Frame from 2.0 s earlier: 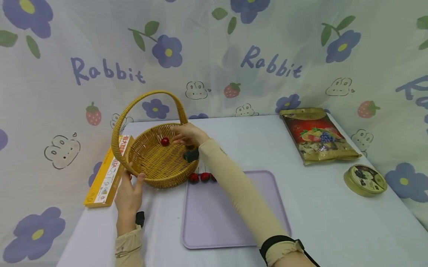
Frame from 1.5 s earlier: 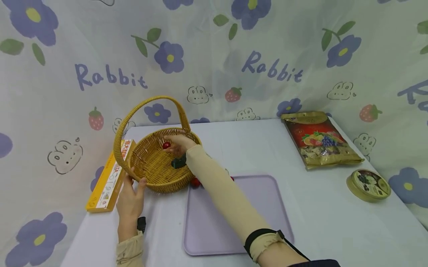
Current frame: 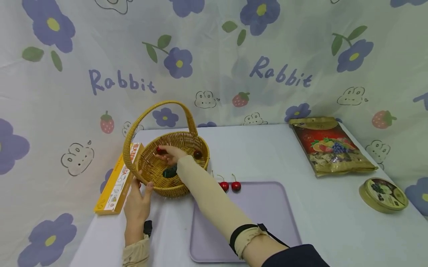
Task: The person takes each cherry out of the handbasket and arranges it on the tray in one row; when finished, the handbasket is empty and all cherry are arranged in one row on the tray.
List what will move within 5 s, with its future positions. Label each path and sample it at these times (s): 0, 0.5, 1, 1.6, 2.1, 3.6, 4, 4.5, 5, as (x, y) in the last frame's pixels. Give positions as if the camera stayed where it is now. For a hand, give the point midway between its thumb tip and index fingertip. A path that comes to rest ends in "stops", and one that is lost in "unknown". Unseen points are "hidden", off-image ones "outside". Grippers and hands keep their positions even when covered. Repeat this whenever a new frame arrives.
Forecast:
red cherry: (160, 150) (154, 153) (160, 139) (205, 143) (229, 166) hidden hidden (263, 191) (263, 191)
right hand: (153, 147) (146, 152) (153, 138) (199, 141) (222, 166) (222, 160) (190, 140) (181, 144) (181, 145)

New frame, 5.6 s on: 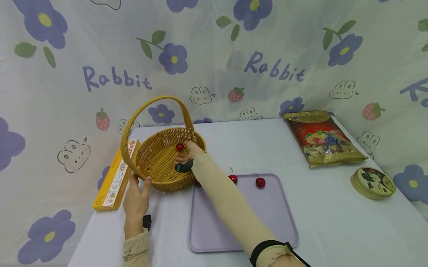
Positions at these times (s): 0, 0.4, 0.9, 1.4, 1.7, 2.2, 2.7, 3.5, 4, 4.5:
red cherry: (180, 148) (178, 147) (176, 144) (172, 144) (170, 143) (165, 143) (159, 137) (199, 127) (226, 135) (249, 150)
right hand: (181, 145) (178, 143) (172, 138) (166, 141) (162, 139) (158, 139) (152, 134) (197, 123) (223, 133) (244, 153)

